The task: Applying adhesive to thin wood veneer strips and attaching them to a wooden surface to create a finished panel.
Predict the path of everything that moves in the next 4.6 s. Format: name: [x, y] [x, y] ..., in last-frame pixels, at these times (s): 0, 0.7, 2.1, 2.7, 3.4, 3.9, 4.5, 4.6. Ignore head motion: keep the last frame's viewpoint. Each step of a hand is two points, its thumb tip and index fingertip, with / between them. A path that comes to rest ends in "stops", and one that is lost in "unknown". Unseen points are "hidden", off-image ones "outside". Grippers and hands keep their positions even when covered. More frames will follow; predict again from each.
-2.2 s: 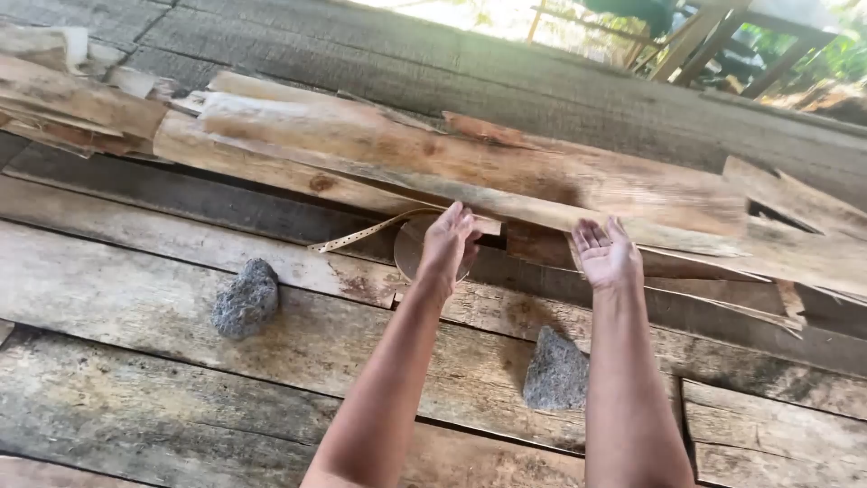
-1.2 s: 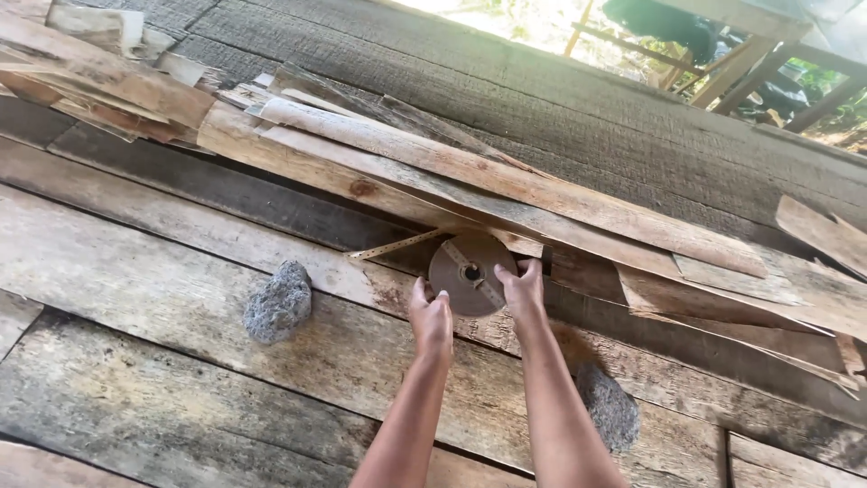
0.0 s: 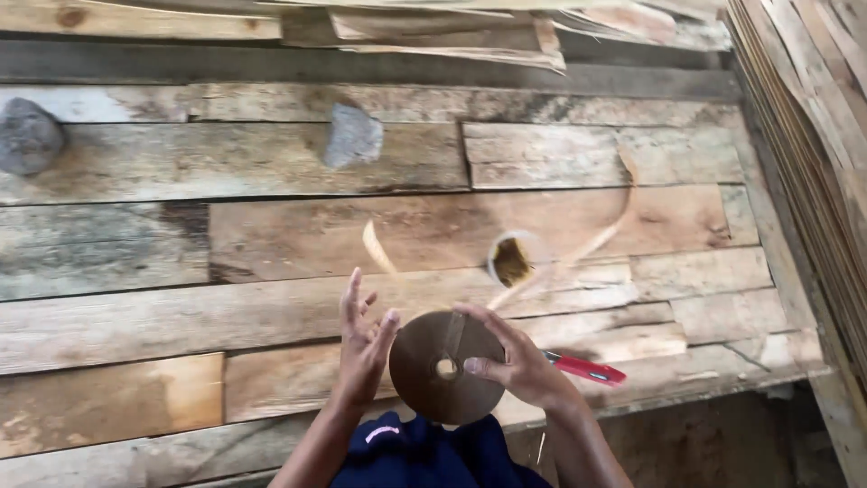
roll of brown perforated paper tape: [446, 367] [530, 370] [569, 247] [629, 239] stops
long strip of perforated paper tape: [596, 241] [596, 241] [635, 316] [724, 277] [827, 228] [749, 243] [684, 234] [683, 234]
clear plastic cup with yellow sponge: [515, 259] [515, 259] [656, 271] [718, 256] stops
left hand: [397, 318]/[359, 274] [488, 330]/[478, 310] [531, 235]/[511, 226] [736, 309]/[721, 274] [712, 226]/[722, 212] [698, 299]/[684, 287] [661, 280]/[659, 294] [662, 280]/[661, 292]
right hand: [468, 372]/[457, 308] [564, 290]/[560, 263] [682, 289]/[675, 293] [786, 246]/[772, 245] outside [819, 182]/[812, 181] [649, 308]/[646, 271] [650, 309]/[643, 273]

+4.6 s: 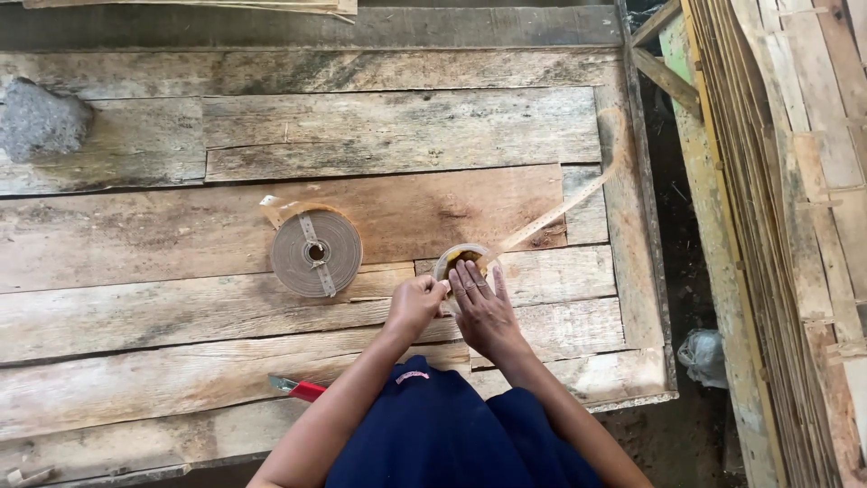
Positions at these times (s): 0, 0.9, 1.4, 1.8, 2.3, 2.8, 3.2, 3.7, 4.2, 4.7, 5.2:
long strip of perforated paper tape: [545, 221] [428, 331] [467, 335] [446, 283] [457, 292] [455, 311] [445, 311] [462, 359] [492, 283] [539, 329] [552, 340]
left hand: [447, 289]/[445, 304] outside [467, 382]/[464, 407] [444, 298]/[434, 302] [443, 313]/[441, 322] [446, 334]/[439, 346] [427, 326]/[419, 342] [441, 355]/[436, 358] [425, 339]/[410, 337] [396, 298]/[389, 304] [470, 316]/[469, 317]
right hand: [461, 314]/[453, 272] [466, 321]/[458, 272] [476, 305]/[459, 285] [476, 296]/[461, 272] [482, 302]/[462, 273] [465, 303]/[457, 271] [475, 302]/[465, 268] [461, 322]/[451, 321] [565, 304]/[563, 295] [640, 343]/[644, 339] [494, 332]/[491, 333]

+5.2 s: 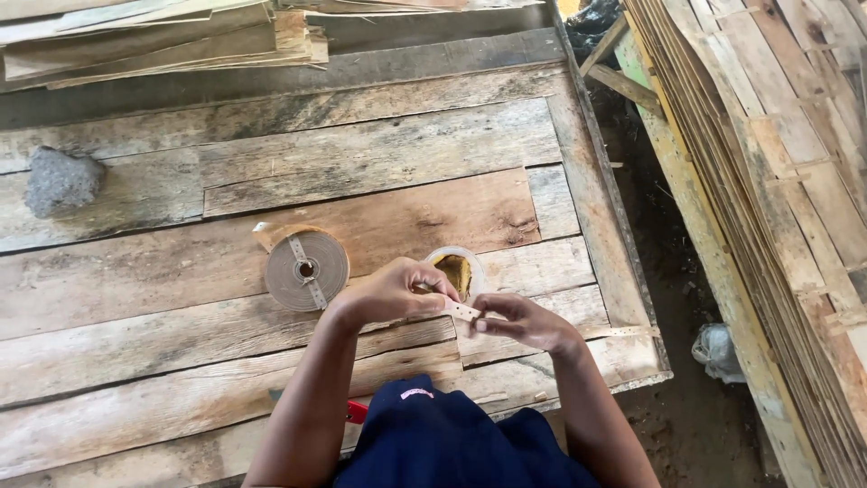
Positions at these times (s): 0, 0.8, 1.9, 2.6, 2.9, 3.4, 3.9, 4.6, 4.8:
long strip of perforated paper tape: [522, 323] [569, 340] [597, 310] [628, 221] [576, 230] [550, 217] [553, 212] [565, 213] [565, 211]
left hand: [444, 309]/[444, 311] [436, 325]/[456, 278] [637, 286]/[617, 305] [602, 111]/[598, 121] [563, 143]/[558, 140] [534, 133]/[531, 129] [536, 133]/[533, 129] [551, 142]/[549, 130] [553, 143]/[550, 128]
right hand: [475, 328]/[474, 330] [471, 295]/[469, 307] [581, 338]/[575, 330] [665, 346]/[634, 340] [594, 326]/[596, 333] [569, 312]/[566, 315] [570, 300]/[569, 308] [578, 282]/[577, 291] [581, 280]/[578, 289]

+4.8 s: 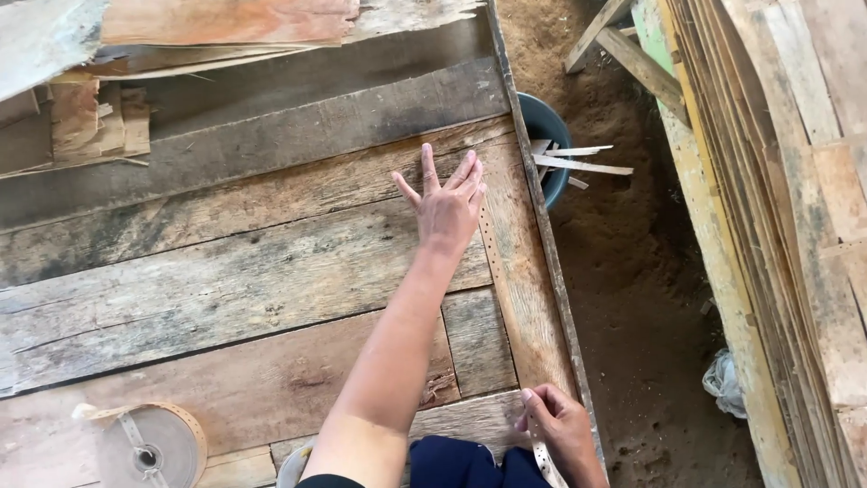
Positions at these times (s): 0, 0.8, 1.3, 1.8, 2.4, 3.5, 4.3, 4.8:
long strip of perforated paper tape: [504, 298] [507, 309] [511, 305] [503, 305] [501, 321] [512, 337] [511, 335] [507, 356]
left hand: [485, 185]/[480, 159] [489, 215]/[485, 164] [501, 242]/[489, 190] [494, 235]/[481, 185] [486, 242]/[486, 207] [502, 283]/[499, 238] [518, 329]/[508, 269] [510, 335]/[503, 285]
right hand: [525, 396]/[521, 409] [526, 393]/[522, 410] [528, 380]/[521, 391] [529, 436]/[521, 442] [533, 419]/[528, 423] [530, 433]/[525, 446] [535, 433]/[529, 441] outside

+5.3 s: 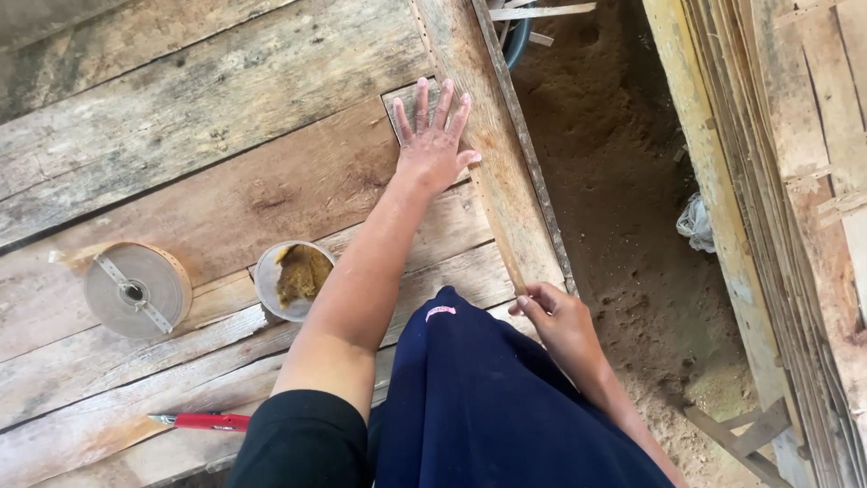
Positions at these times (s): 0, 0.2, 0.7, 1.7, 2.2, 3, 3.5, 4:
long strip of perforated paper tape: [474, 176] [476, 183] [481, 190] [476, 179] [467, 195] [474, 192] [482, 199] [484, 197]
left hand: [477, 149]/[464, 93] [475, 147]/[462, 91] [483, 164]/[469, 94] [489, 253]/[490, 239] [496, 259]/[484, 248] [520, 312]/[522, 303] [530, 319]/[536, 310] [532, 301]/[538, 299]
right hand: [521, 301]/[513, 302] [519, 295]/[517, 284] [509, 271]/[512, 274] [500, 259]/[503, 259] [495, 261]/[506, 249] [508, 251]/[510, 236] [514, 243]/[510, 235] [535, 305]/[543, 309]

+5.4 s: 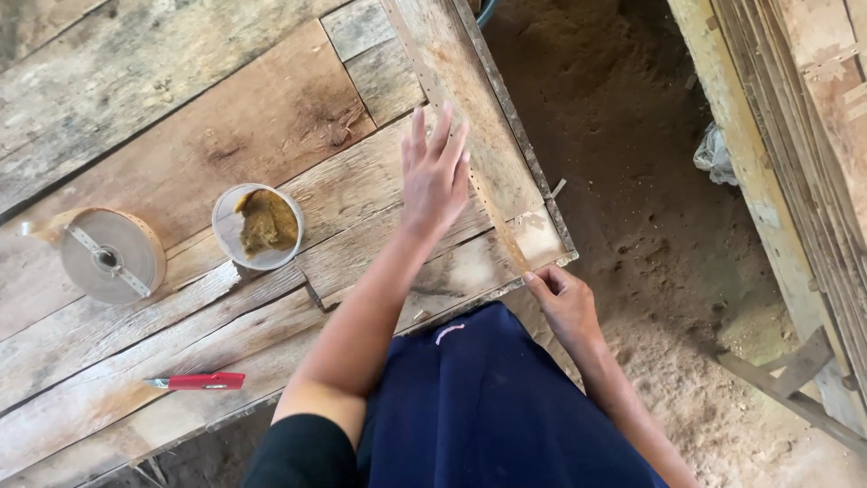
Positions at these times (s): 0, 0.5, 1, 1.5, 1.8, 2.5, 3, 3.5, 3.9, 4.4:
long strip of perforated paper tape: [462, 160] [477, 197] [439, 125] [440, 115] [442, 117] [447, 116] [426, 117] [417, 101] [417, 79] [417, 79]
small scrap of paper tape: hidden hidden hidden hidden hidden hidden [577, 226] [512, 150] [550, 143] outside
left hand: [464, 150]/[466, 121] [507, 112]/[487, 66] [519, 137]/[503, 93] [540, 154]/[532, 107] [539, 164]/[536, 118] [550, 192]/[552, 147] [533, 197]/[533, 154] [478, 181]/[455, 135] [482, 174]/[458, 130] [458, 102]/[430, 57]
right hand: [526, 279]/[530, 290] [525, 274]/[530, 291] [519, 277]/[526, 288] [521, 275]/[527, 287] [519, 276]/[525, 290] [519, 268]/[523, 279] [583, 246]/[584, 249] [485, 207]/[520, 154] [494, 206]/[547, 156] [432, 61]/[474, 0]

